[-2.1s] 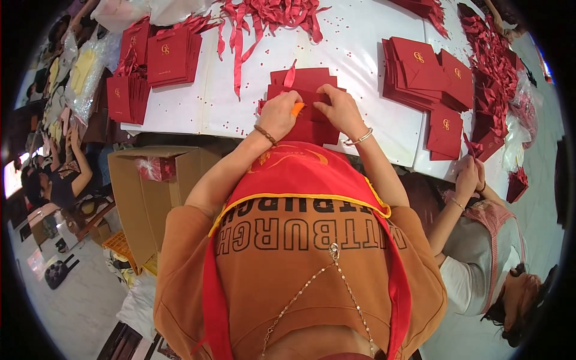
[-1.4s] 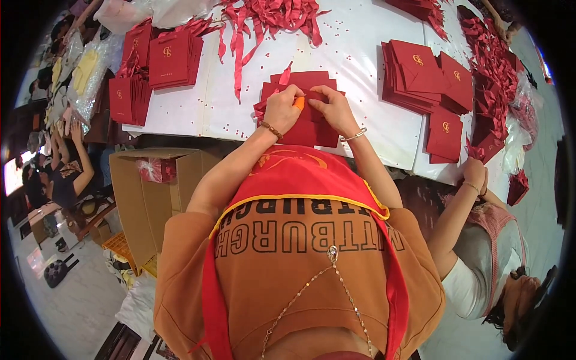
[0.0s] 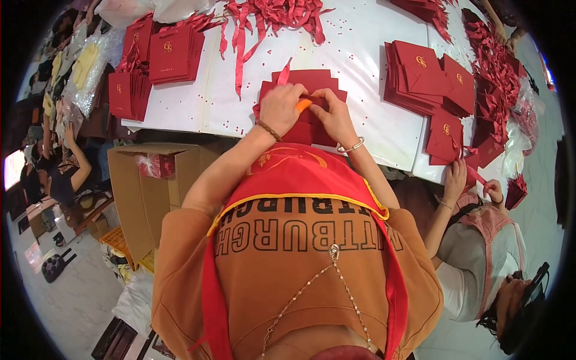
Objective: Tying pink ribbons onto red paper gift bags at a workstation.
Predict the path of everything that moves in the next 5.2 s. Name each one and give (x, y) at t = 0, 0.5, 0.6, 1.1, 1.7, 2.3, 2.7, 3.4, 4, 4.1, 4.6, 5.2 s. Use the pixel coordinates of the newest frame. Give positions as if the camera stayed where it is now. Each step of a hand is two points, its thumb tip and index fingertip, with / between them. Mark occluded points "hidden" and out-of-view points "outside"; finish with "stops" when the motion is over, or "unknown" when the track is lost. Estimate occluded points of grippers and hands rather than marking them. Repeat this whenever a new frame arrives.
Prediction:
red paper gift bag: (285, 116) (281, 119) (281, 118) (280, 118) (276, 105) (307, 113) (307, 113) (310, 114) (312, 121) (312, 121) (309, 123) (301, 121)
pink satin ribbon: (258, 109) (273, 118) (276, 111) (272, 118) (306, 50) (292, 70) (293, 69) (294, 68) (299, 74) (299, 74) (296, 71) (289, 69)
pink satin ribbon: (239, 61) (239, 61) (239, 61) (239, 61) (239, 61) (238, 51) (223, 63) (233, 31) (231, 109) (231, 108) (236, 104) (256, 106)
left hand: (308, 97)/(303, 92) (302, 93)/(298, 94) (302, 77)/(298, 80) (308, 71)/(310, 71) (299, 90)/(306, 86) (240, 98)/(240, 80) (212, 79)/(209, 78) (250, 51)/(256, 50) (294, 94)/(296, 88) (295, 94)/(297, 89) (298, 96)/(302, 89) (293, 88)/(290, 91)
right hand: (312, 108)/(314, 97) (306, 109)/(309, 100) (305, 109)/(308, 100) (300, 109)/(303, 97) (324, 94)/(323, 80) (305, 98)/(305, 93) (306, 96)/(307, 90) (313, 89)/(313, 82) (309, 102)/(312, 89) (308, 101)/(309, 88) (305, 98)/(305, 86) (298, 102)/(301, 92)

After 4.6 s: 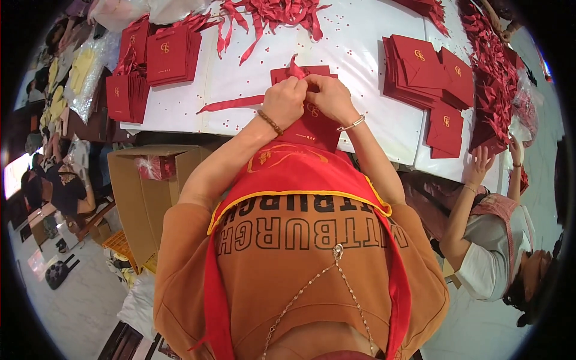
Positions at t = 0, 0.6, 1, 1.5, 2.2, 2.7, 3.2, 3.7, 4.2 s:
red paper gift bag: (310, 120) (301, 117) (299, 115) (302, 114) (299, 114) (304, 114) (304, 115) (304, 117) (297, 113)
pink satin ribbon: (295, 68) (288, 67) (284, 66) (278, 64) (275, 65) (274, 61) (274, 67) stops
pink satin ribbon: (237, 103) (256, 104) (270, 106) (284, 98) (253, 82) (287, 91) (271, 86) (262, 98) (264, 98)
left hand: (298, 93)/(302, 86) (292, 85)/(289, 88) (294, 63)/(295, 66) (272, 122)/(268, 93) (213, 76)/(223, 63) (291, 84)/(287, 81) (304, 93)/(309, 85) (308, 94)/(305, 91) (307, 90)/(302, 92)
right hand: (305, 95)/(305, 83) (299, 99)/(301, 89) (296, 99)/(298, 87) (297, 93)/(296, 80) (294, 93)/(294, 81) (319, 101)/(323, 85) (323, 99)/(325, 92) (320, 97)/(321, 88) (317, 95)/(316, 85)

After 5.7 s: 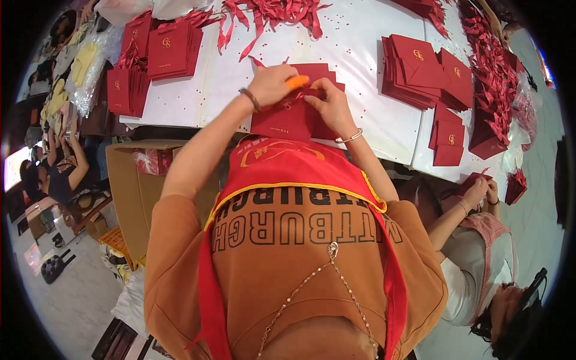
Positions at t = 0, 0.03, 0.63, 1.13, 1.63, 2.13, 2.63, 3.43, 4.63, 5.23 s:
red paper gift bag: (283, 110) (282, 110) (281, 108) (278, 110) (278, 101) (235, 79) (173, 56) (165, 54) stops
red paper gift bag: hidden hidden hidden hidden (302, 116) (302, 116) (304, 103) (308, 105) (306, 111) (303, 113)
pink satin ribbon: (284, 103) (284, 103) (281, 112) (279, 112) (287, 58) (259, 49) (185, 24) (175, 23) stops
pink satin ribbon: (254, 41) (254, 41) (254, 41) (254, 41) (254, 41) (254, 41) (254, 41) (243, 55) (218, 93) (228, 98)
left hand: (300, 80)/(292, 79) (299, 76)/(291, 77) (287, 49)/(280, 53) (303, 73)/(291, 77) (257, 24)/(260, 23) (230, 58)/(215, 43) (162, 43)/(155, 40) (231, 92)/(234, 85) (275, 74)/(279, 73) (293, 90)/(294, 88)
right hand: (307, 98)/(310, 89) (306, 99)/(310, 90) (303, 97)/(308, 87) (302, 97)/(304, 84) (301, 92)/(304, 77) (283, 74)/(288, 59) (321, 84)/(321, 77) (317, 85)/(316, 78) (312, 97)/(314, 86) (302, 95)/(302, 82)

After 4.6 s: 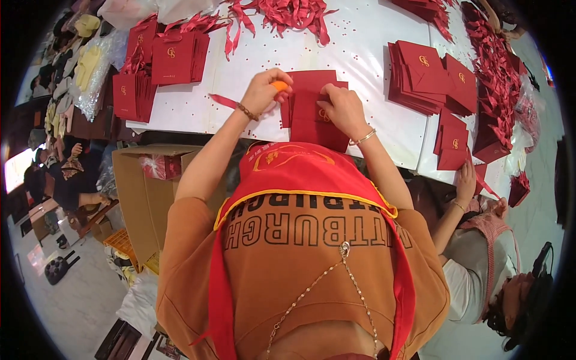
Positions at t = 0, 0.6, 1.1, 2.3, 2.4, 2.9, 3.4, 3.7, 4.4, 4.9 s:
red paper gift bag: (317, 121) (314, 123) (313, 126) (310, 126) (309, 126) (313, 123) (308, 122) (289, 120) (296, 121) (299, 120)
pink satin ribbon: (229, 103) (239, 107) (240, 110) (266, 114) (266, 114) (256, 102) (251, 84) (265, 97) (261, 106) (263, 107)
left hand: (284, 82)/(288, 80) (302, 97)/(302, 95) (304, 96)/(304, 92) (295, 74)/(297, 71) (292, 76)/(292, 70) (219, 115)/(220, 106) (190, 71)/(193, 68) (259, 70)/(265, 65) (302, 98)/(304, 92) (306, 99)/(304, 95)
right hand: (320, 104)/(322, 93) (310, 102)/(310, 89) (310, 101)/(308, 91) (309, 104)/(308, 93) (309, 104)/(308, 92) (311, 98)/(311, 86) (306, 97)/(306, 88) (287, 98)/(285, 87) (316, 101)/(319, 92) (316, 102)/(318, 93)

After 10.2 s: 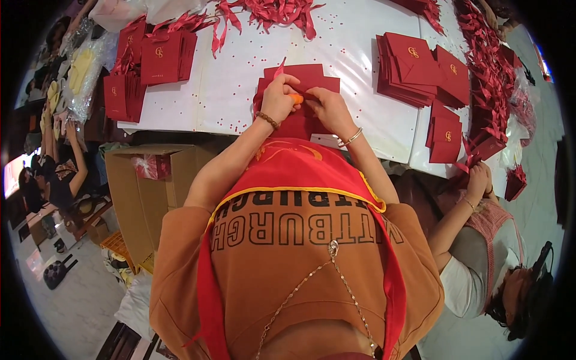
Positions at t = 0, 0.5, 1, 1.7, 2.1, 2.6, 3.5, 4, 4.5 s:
red paper gift bag: (285, 114) (286, 116) (286, 116) (285, 118) (277, 120) (277, 117) (276, 115) (270, 102) (299, 111)
pink satin ribbon: (256, 103) (256, 100) (257, 101) (248, 103) (260, 127) (266, 117) (265, 110) (284, 49) (297, 70)
left hand: (298, 98)/(297, 85) (297, 97)/(296, 91) (294, 101)/(294, 98) (291, 100)/(292, 96) (288, 97)/(287, 96) (291, 78)/(290, 81) (298, 70)/(289, 77) (244, 24)/(264, 23) (272, 85)/(270, 80)
right hand: (309, 102)/(307, 93) (308, 101)/(308, 92) (308, 106)/(305, 96) (312, 109)/(304, 99) (303, 107)/(297, 100) (295, 104)/(296, 98) (295, 103)/(297, 87) (296, 98)/(303, 71) (353, 77)/(348, 78)

